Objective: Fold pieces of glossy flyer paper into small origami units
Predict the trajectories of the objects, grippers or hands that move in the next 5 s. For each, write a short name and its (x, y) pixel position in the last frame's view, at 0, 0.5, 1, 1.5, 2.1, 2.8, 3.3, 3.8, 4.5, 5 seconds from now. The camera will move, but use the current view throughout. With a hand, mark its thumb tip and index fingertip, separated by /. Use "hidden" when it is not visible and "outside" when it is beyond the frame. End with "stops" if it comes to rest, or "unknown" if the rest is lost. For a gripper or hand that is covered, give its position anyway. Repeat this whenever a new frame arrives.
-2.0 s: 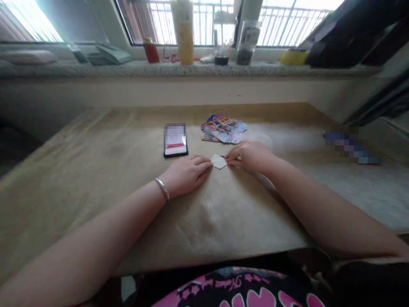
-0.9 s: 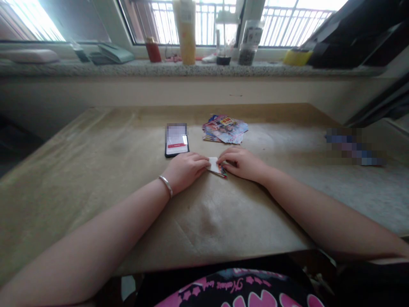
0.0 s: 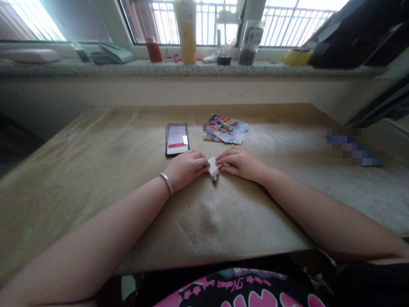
left hand: (209, 169)/(208, 168) (208, 170)/(208, 168) (209, 171)/(209, 168) (209, 167)/(208, 168) (204, 161)/(204, 159) (208, 159)/(206, 161) (208, 162)/(208, 162) (209, 163)/(210, 164) (208, 167)/(205, 168) (208, 167)/(205, 167)
right hand: (221, 169)/(216, 167) (221, 171)/(217, 168) (221, 170)/(216, 168) (221, 166)/(217, 168) (219, 163)/(221, 164) (217, 161)/(223, 165) (218, 161)/(218, 162) (218, 165)/(216, 165) (223, 164)/(223, 166) (220, 165)/(224, 166)

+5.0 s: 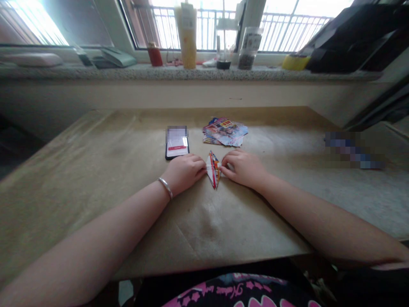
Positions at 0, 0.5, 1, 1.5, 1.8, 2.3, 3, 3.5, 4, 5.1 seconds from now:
left hand: (207, 170)/(204, 170) (210, 173)/(209, 170) (209, 173)/(207, 171) (210, 175)/(210, 169) (210, 174)/(211, 169) (209, 170)/(211, 167) (204, 164)/(208, 158) (207, 170)/(214, 174) (208, 174)/(212, 174) (208, 174)/(212, 172)
right hand: (220, 168)/(223, 169) (217, 174)/(213, 166) (215, 177)/(216, 172) (219, 179)/(216, 174) (220, 174)/(216, 170) (221, 171)/(221, 168) (221, 167)/(219, 167) (224, 168)/(218, 172) (225, 171)/(221, 173) (224, 168)/(219, 166)

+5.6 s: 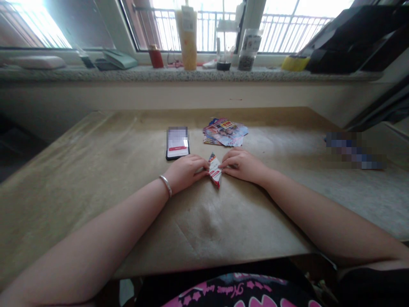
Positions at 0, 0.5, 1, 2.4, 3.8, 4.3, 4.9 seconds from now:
left hand: (210, 173)/(209, 172) (208, 170)/(206, 171) (210, 166)/(203, 167) (210, 169)/(209, 169) (211, 174)/(220, 169) stops
right hand: (222, 170)/(219, 169) (223, 168)/(223, 170) (218, 164)/(223, 168) (222, 162)/(220, 164) (219, 168)/(214, 162) (220, 169)/(214, 159) (225, 167)/(218, 164)

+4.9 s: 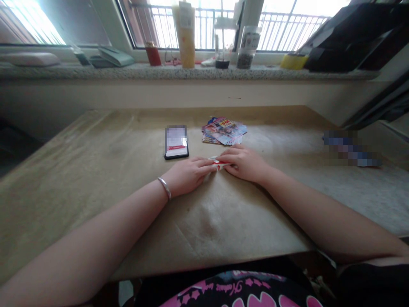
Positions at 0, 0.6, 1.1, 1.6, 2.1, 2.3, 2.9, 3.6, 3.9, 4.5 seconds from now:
folded flyer paper origami piece: (218, 164) (217, 164) (217, 164) (215, 166) (212, 166) (212, 166) (212, 165) stops
left hand: (205, 173)/(218, 170) (201, 171)/(209, 170) (200, 170)/(201, 171) (204, 170)/(208, 171) (208, 172)/(204, 172) (208, 172)/(203, 172) (207, 170)/(203, 172) (208, 170)/(204, 171) (207, 169)/(203, 171) (206, 173)/(207, 173)
right hand: (225, 166)/(217, 163) (233, 165)/(229, 169) (237, 165)/(235, 170) (226, 166)/(224, 167) (218, 170)/(215, 169) (217, 170)/(219, 170) (215, 172)/(218, 170) (212, 172)/(212, 171) (212, 171)/(215, 171) (214, 169)/(213, 171)

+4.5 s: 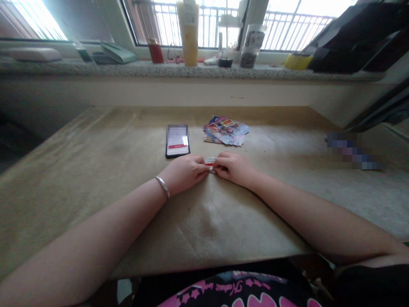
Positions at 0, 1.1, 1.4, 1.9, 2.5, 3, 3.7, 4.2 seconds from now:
left hand: (208, 172)/(208, 173) (207, 171)/(214, 170) (207, 171)/(214, 171) (206, 171)/(213, 172) (209, 172)/(212, 173) (208, 173)/(211, 173) (206, 175)/(217, 170) (201, 173)/(213, 172)
right hand: (216, 169)/(215, 171) (220, 167)/(219, 166) (221, 168)/(219, 169) (220, 169)/(219, 171) (221, 169)/(219, 171) (223, 170)/(218, 172) (224, 170)/(221, 173) (226, 171)/(221, 174)

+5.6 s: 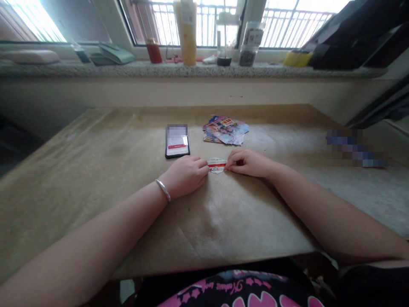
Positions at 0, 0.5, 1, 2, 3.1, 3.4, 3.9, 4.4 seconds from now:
left hand: (206, 174)/(204, 175) (211, 175)/(214, 172) (207, 171)/(210, 171) (213, 183)/(215, 165) (209, 171)/(204, 170) (207, 169)/(203, 170) (211, 172)/(204, 173) (208, 169)/(206, 171)
right hand: (230, 168)/(225, 171) (227, 164)/(222, 166) (226, 169)/(225, 170) (216, 176)/(218, 170) (216, 172)/(218, 172) (216, 172)/(219, 172) (217, 169)/(217, 170) (216, 169)/(215, 168)

